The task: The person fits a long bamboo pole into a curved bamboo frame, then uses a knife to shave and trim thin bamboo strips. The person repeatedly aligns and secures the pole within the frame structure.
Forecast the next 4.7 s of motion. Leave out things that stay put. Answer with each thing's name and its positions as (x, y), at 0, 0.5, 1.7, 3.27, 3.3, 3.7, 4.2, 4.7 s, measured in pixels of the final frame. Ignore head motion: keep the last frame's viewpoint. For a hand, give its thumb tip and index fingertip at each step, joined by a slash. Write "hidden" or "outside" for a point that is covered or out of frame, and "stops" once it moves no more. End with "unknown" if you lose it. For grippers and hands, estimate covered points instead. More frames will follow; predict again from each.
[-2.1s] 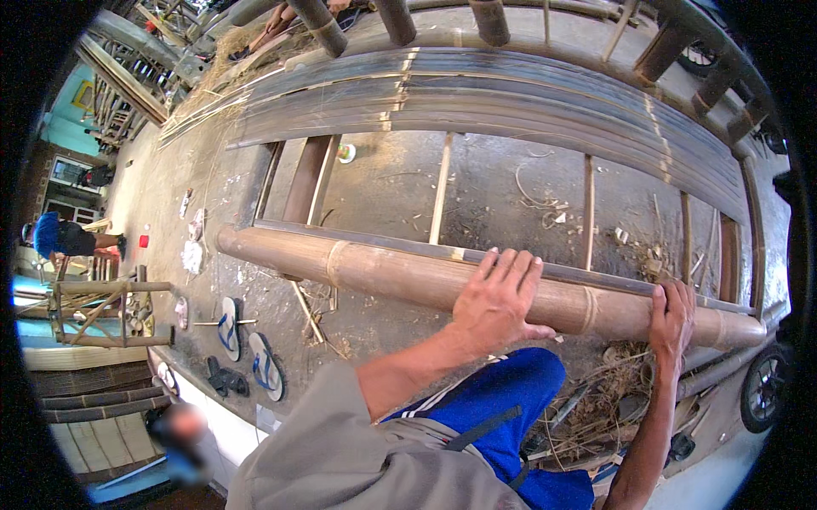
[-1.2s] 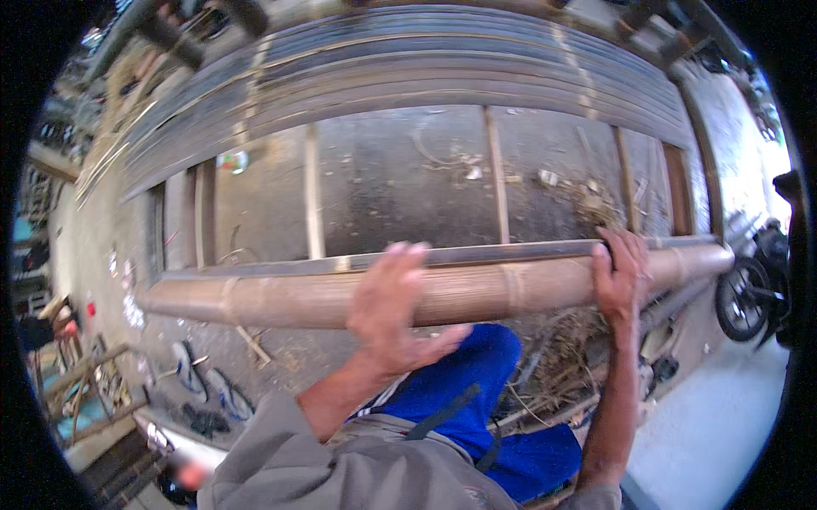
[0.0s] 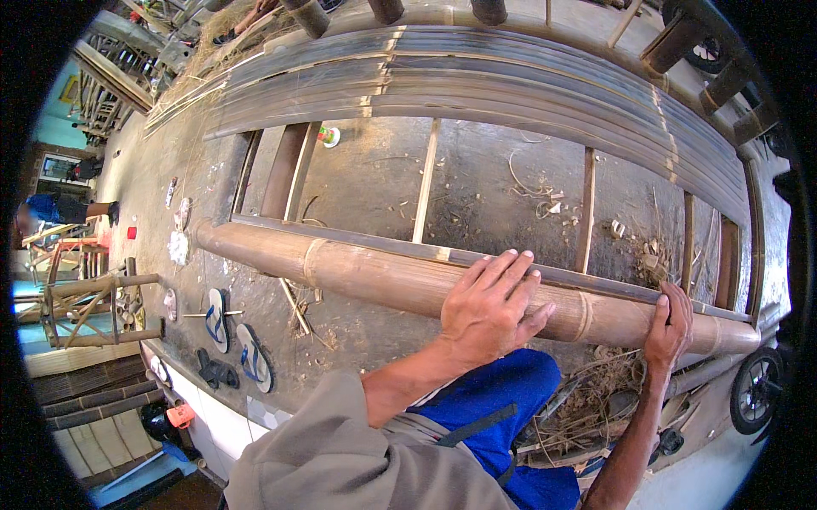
long thin bamboo strip: (551, 275) (553, 277) (601, 279) (602, 278) (601, 279) (593, 273) (646, 281) (596, 302)
left hand: (544, 307)/(534, 276) (545, 308)/(534, 275) (521, 317)/(521, 253) (522, 324)/(516, 255) (524, 323)/(517, 255) (539, 283)/(526, 247) (534, 265)/(510, 241) (562, 317)/(531, 285)
right hand: (667, 299)/(668, 286) (666, 300)/(668, 286) (647, 289)/(654, 283) (724, 293)/(725, 289) (715, 288)/(718, 283) (656, 270)/(656, 278) (719, 270)/(706, 301) (698, 318)/(692, 335)

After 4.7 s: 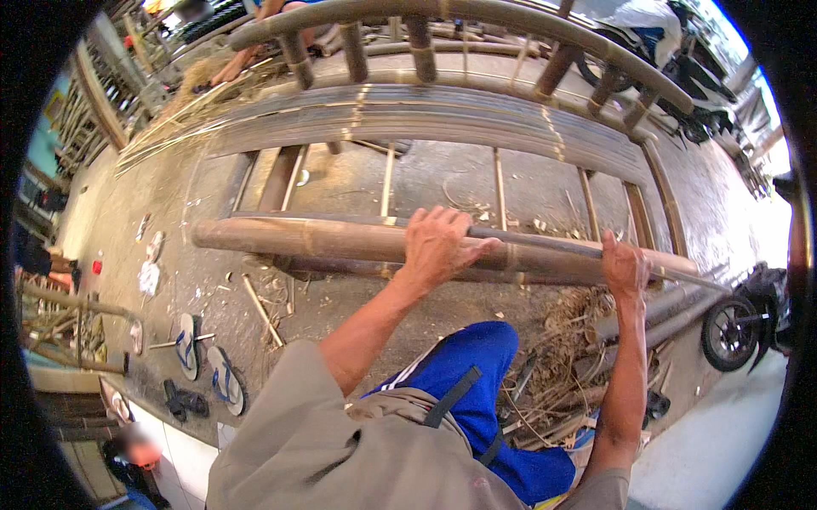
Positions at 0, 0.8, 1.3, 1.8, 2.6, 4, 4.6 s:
long thin bamboo strip: (517, 238) (478, 229) (476, 235) (499, 234) (585, 299) (570, 225) (561, 278)
long-bladed knife: (525, 375) (525, 375) (525, 375) (525, 375) hidden (517, 383) (501, 401)
left hand: (492, 244)/(466, 229) (453, 224)/(429, 226) (454, 235)/(429, 233) (491, 237)/(459, 232) (543, 273)/(526, 256) (589, 226)/(566, 241) (564, 288)/(557, 300)
right hand: (605, 234)/(612, 256) (572, 218)/(580, 237) (575, 220)/(583, 243) (614, 230)/(618, 248) (660, 354)/(659, 346) (484, 403)/(497, 406) (476, 404)/(468, 406)

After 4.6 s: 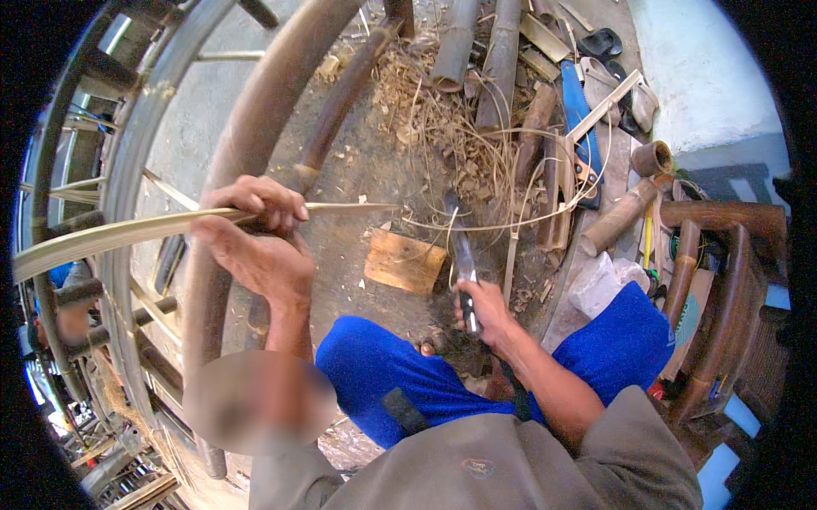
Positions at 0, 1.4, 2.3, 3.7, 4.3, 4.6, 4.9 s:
long thin bamboo strip: (179, 223) (250, 463) (239, 445) (273, 467) (268, 467) (262, 461) (258, 456)
long-bladed knife: (462, 261) (273, 301) (336, 283) (299, 298) (349, 279) (376, 248) (410, 241)
left hand: (182, 232)/(252, 199) (229, 475)/(272, 434) (211, 457)/(255, 427) (248, 453)/(293, 449) (245, 454)/(286, 450) (237, 447)/(276, 444) (234, 440)/(273, 442)
right hand: (458, 283)/(458, 290) (366, 367)/(375, 354) (385, 336)/(397, 324) (374, 364)/(386, 352) (393, 336)/(404, 325) (410, 307)/(420, 295) (440, 291)/(450, 281)

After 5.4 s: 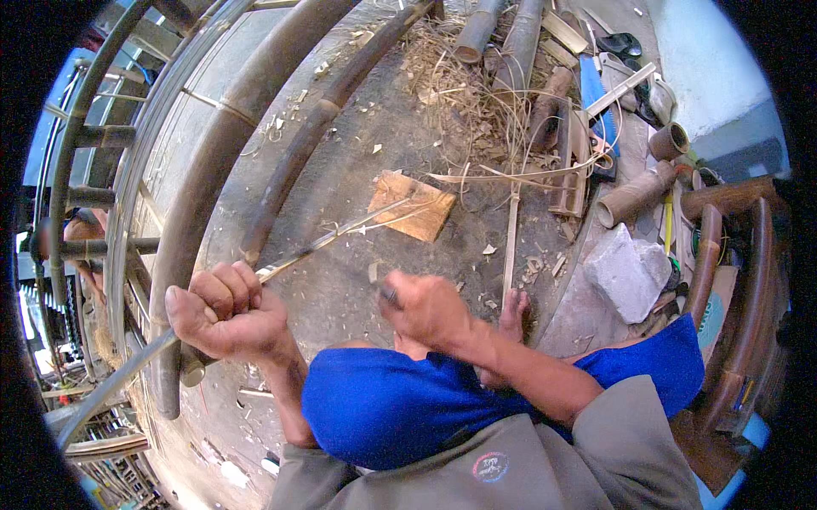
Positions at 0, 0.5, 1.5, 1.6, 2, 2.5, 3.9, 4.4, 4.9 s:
long thin bamboo strip: (181, 329) (178, 324) (182, 315) (181, 313) (168, 307) (172, 299) (171, 300) (189, 281) (212, 264)
long-bladed knife: (342, 259) (425, 217) (363, 232) (404, 221) (416, 217) (343, 242) (404, 219) (430, 234) (389, 241)
left hand: (163, 294)/(209, 322) (161, 287)/(210, 316) (167, 279)/(205, 308) (168, 278)/(206, 307) (168, 268)/(214, 283) (162, 263)/(215, 273) (161, 257)/(201, 286) (223, 242)/(215, 256) (159, 250)/(188, 279)
right hand: (382, 299)/(398, 291) (441, 259)/(453, 255) (415, 273)/(430, 266) (427, 263)/(442, 257) (434, 254)/(446, 251) (384, 282)/(401, 272) (431, 254)/(440, 244) (443, 259)/(446, 254) (408, 260)/(414, 257)

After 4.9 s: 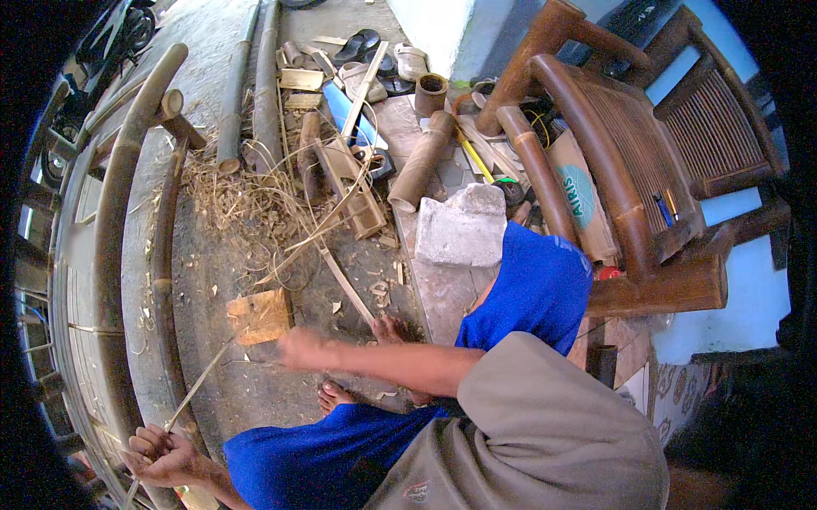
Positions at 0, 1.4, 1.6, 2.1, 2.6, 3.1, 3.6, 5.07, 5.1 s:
long thin bamboo strip: (156, 444) (254, 395) (257, 401) (266, 374) (91, 392) hidden (105, 459) (120, 472) (120, 474)
long-bladed knife: (262, 354) (212, 276) (249, 239) (289, 164) (297, 283) (276, 315) (227, 363) (193, 400) (169, 410)
left hand: (122, 450)/(150, 462) (259, 410)/(280, 401) (259, 433)/(257, 435) (268, 441)/(261, 439) (44, 359)/(50, 341) unknown
right hand: (284, 359)/(289, 352) (244, 304)/(249, 324) (262, 246)/(263, 267) (296, 171)/(293, 190) (306, 304)/(315, 299) (309, 342)/(316, 332) (260, 371)/(274, 362) (261, 400)/(267, 384) (252, 418)/(255, 399)

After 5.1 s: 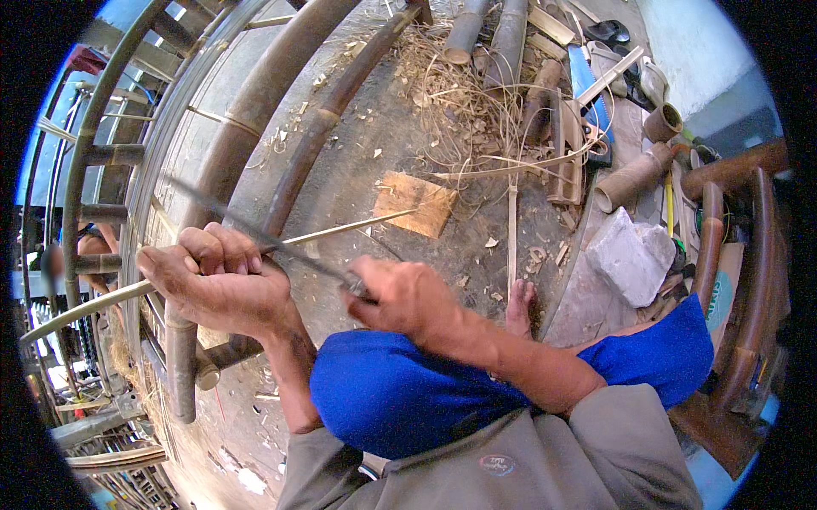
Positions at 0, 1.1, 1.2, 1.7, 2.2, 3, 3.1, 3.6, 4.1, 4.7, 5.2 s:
long thin bamboo strip: (156, 283) (157, 283) (162, 279) (163, 294) (163, 293) (147, 298) (149, 296) (146, 298) (152, 288) (119, 270) (122, 280)
long-bladed knife: (266, 237) (396, 222) (345, 224) (330, 215) (381, 209) (282, 233) (286, 232) (302, 243) (327, 236) (416, 210) (310, 239)
left hand: (134, 269)/(196, 270) (141, 253)/(187, 271) (147, 244)/(194, 266) (143, 260)/(197, 288) (144, 262)/(192, 289) (128, 273)/(192, 286) (124, 269)/(191, 285) (122, 272)/(178, 282) (120, 269)/(172, 285) (81, 310)/(130, 252) (76, 305)/(118, 269)
right hand: (357, 296)/(372, 279) (424, 252)/(438, 250) (384, 272)/(401, 264) (366, 275)/(384, 268) (402, 257)/(416, 250) (348, 282)/(363, 268) (338, 279)/(352, 268) (351, 285)/(361, 272) (385, 261)/(399, 252) (440, 246)/(451, 247) (343, 289)/(367, 271)

